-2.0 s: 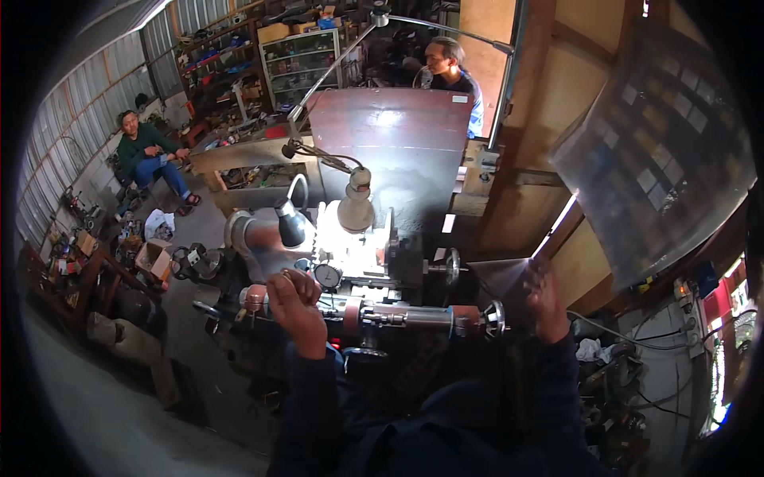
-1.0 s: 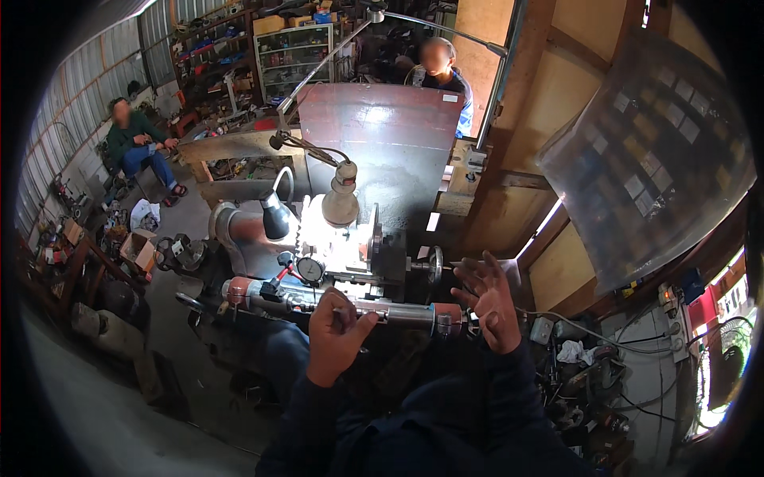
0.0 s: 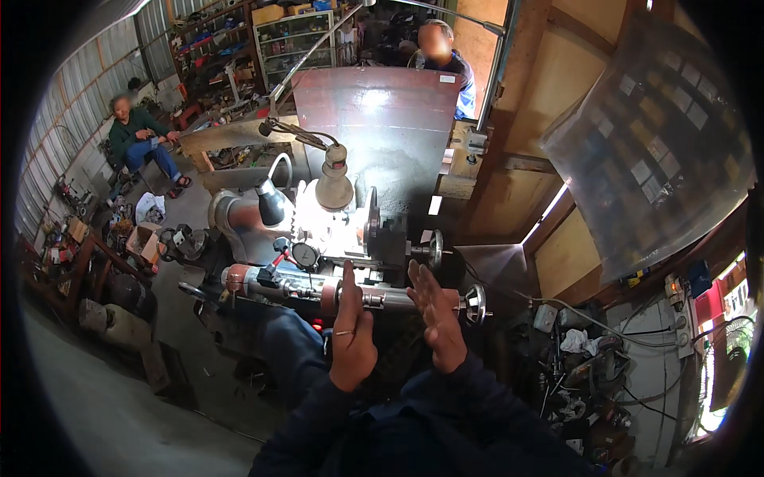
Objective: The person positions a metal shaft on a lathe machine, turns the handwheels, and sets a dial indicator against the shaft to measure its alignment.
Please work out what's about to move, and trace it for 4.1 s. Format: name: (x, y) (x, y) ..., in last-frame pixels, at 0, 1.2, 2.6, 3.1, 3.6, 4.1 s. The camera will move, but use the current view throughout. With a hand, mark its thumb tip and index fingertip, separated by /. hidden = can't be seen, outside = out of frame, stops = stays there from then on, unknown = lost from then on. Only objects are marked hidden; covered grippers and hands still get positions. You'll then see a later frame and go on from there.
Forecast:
thin metal hex key: (343, 333) hidden hidden (189, 288) hidden hidden
left hand: (365, 315)/(352, 270) (423, 345)/(408, 305) (98, 191)/(85, 178) (186, 293)/(184, 275) (256, 335)/(256, 329) (270, 340)/(268, 338)
right hand: (435, 331)/(425, 265) (515, 328)/(503, 259) (314, 113)/(346, 81) (236, 257)/(255, 206) (260, 335)/(261, 301) (280, 387)/(265, 349)

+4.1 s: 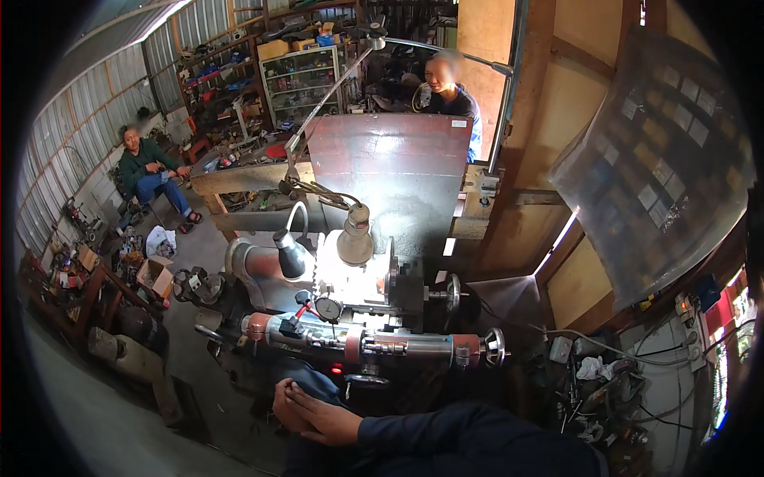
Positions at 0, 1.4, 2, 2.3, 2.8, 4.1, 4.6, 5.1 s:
thin metal hex key: hidden (357, 421) (339, 409) (348, 399) (322, 379) (368, 426) (357, 425) hidden
left hand: (292, 385)/(290, 383) (302, 364)/(311, 382) (279, 345)/(291, 363) (278, 338)/(298, 382) (291, 370)/(302, 407) (347, 390)/(349, 416) (319, 392)/(345, 391) (303, 405)/(319, 434)
right hand: (304, 431)/(289, 395) (362, 402)/(345, 360) (373, 409)/(350, 362) (432, 426)/(422, 405) (350, 392)/(346, 383) (353, 403)/(350, 365) (356, 422)/(338, 400) (462, 363)/(485, 348)

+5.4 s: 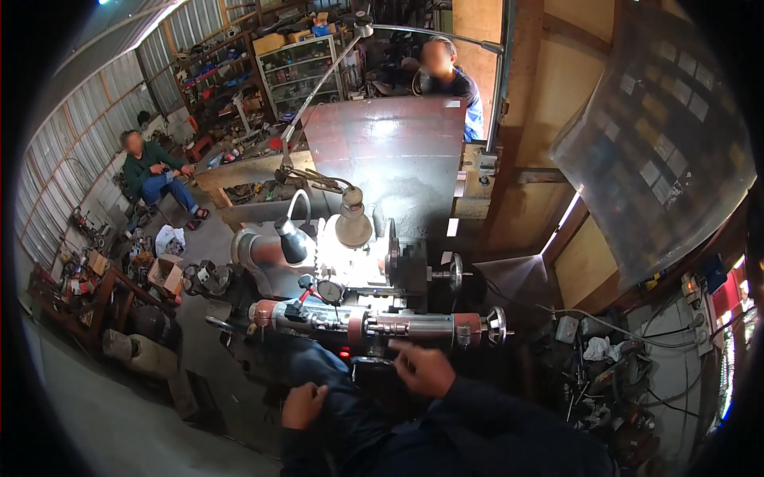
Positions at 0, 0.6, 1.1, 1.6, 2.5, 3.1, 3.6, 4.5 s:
left hand: (326, 385)/(318, 393) (371, 391)/(369, 394) (299, 347)/(305, 347) (308, 377)/(308, 378) (318, 370)/(315, 371) (320, 370)/(318, 371) (313, 372)/(311, 373) (309, 367)/(303, 371)
right hand: (402, 367)/(396, 351) (397, 407)/(392, 400) (527, 285)/(527, 264) (504, 332)/(503, 325) (504, 339)/(501, 333) (508, 350)/(507, 345) (514, 323)/(516, 317) (491, 342)/(496, 335)

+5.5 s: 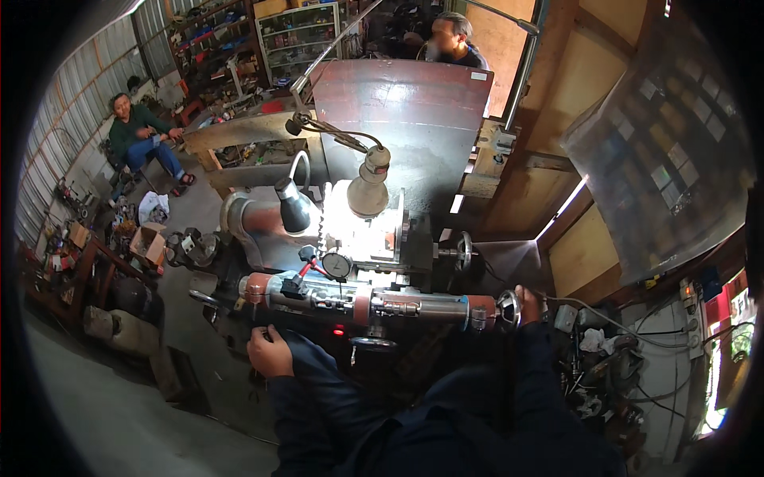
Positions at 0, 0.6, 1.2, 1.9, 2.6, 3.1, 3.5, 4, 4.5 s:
chrome spindle handwheel with crank handle: (510, 310) (510, 310) (510, 311) (512, 311) (525, 305) (519, 305) (520, 304) (520, 308) (511, 308)
left hand: (271, 328)/(267, 333) (273, 328)/(270, 332) (271, 328)/(269, 334) (274, 326)/(270, 329) (274, 323)/(269, 327) (266, 325)/(265, 327) (265, 325)/(263, 326) (267, 340)/(265, 337) (304, 285)/(310, 287)
right hand: (519, 288)/(514, 296) (526, 316)/(525, 325) (514, 317)/(508, 314) (518, 317)/(514, 307) (524, 315)/(520, 310) (526, 276)/(521, 266) (510, 295)/(509, 283) (527, 299)/(521, 298) (518, 311)/(514, 309)

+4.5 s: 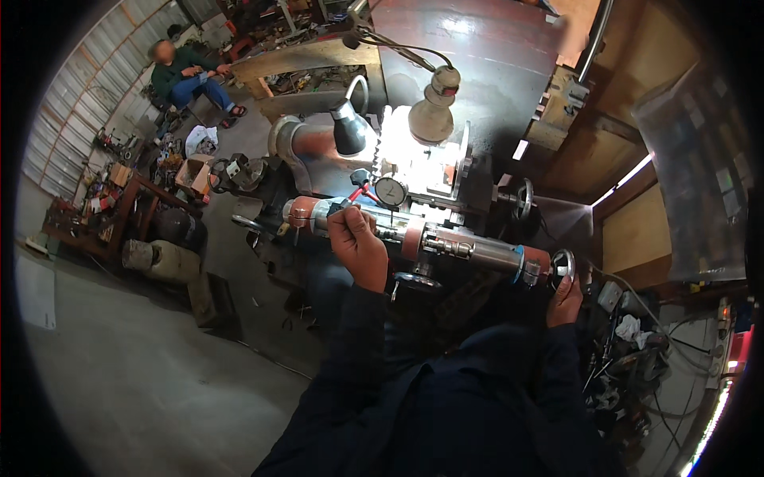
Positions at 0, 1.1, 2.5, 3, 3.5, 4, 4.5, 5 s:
thin metal hex key: (371, 215) (376, 221) (313, 228) (342, 268) (372, 238) (371, 212) (376, 208) (383, 221)
left hand: (352, 210)/(359, 213) (376, 211)/(375, 218) (318, 232)/(329, 242) (350, 256)/(347, 261) (377, 244)/(375, 242) (342, 207)/(354, 219) (352, 202)/(363, 216) (378, 216)/(376, 223)
right hand: (569, 276)/(565, 273) (560, 277)/(564, 272) (563, 291)/(561, 285) (586, 267)/(580, 271) (577, 253)/(576, 252) (568, 268)/(576, 252) stops

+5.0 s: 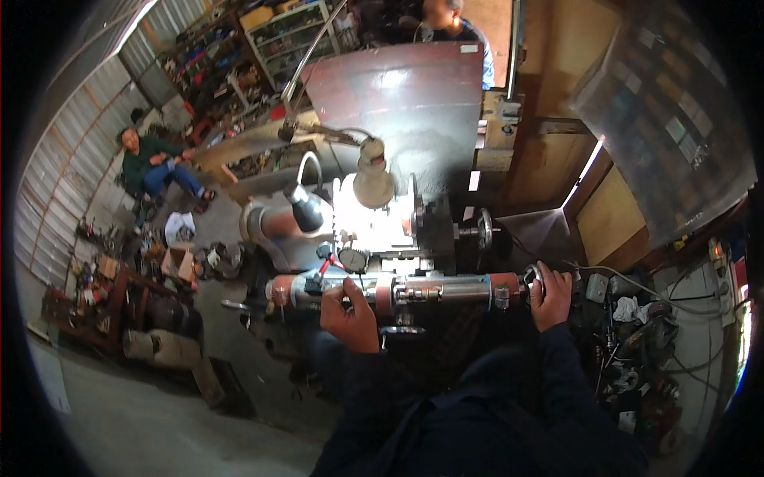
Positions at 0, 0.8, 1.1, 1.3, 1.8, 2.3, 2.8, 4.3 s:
thin metal hex key: (353, 286) (358, 285) (357, 285) (363, 290) (359, 291) (303, 303) hidden hidden
left hand: (347, 282)/(347, 289) (352, 286)/(355, 288) (351, 287)/(355, 287) (355, 290)/(358, 289) (352, 292)/(356, 296) (292, 298)/(302, 301) (315, 328)/(314, 334) (313, 325)/(307, 326)
right hand: (537, 282)/(543, 262) (534, 282)/(541, 263) (533, 278)/(539, 261) (530, 275)/(535, 259) (571, 278)/(568, 272) (503, 339)/(524, 322) (497, 314)/(518, 303) (606, 229)/(562, 201)

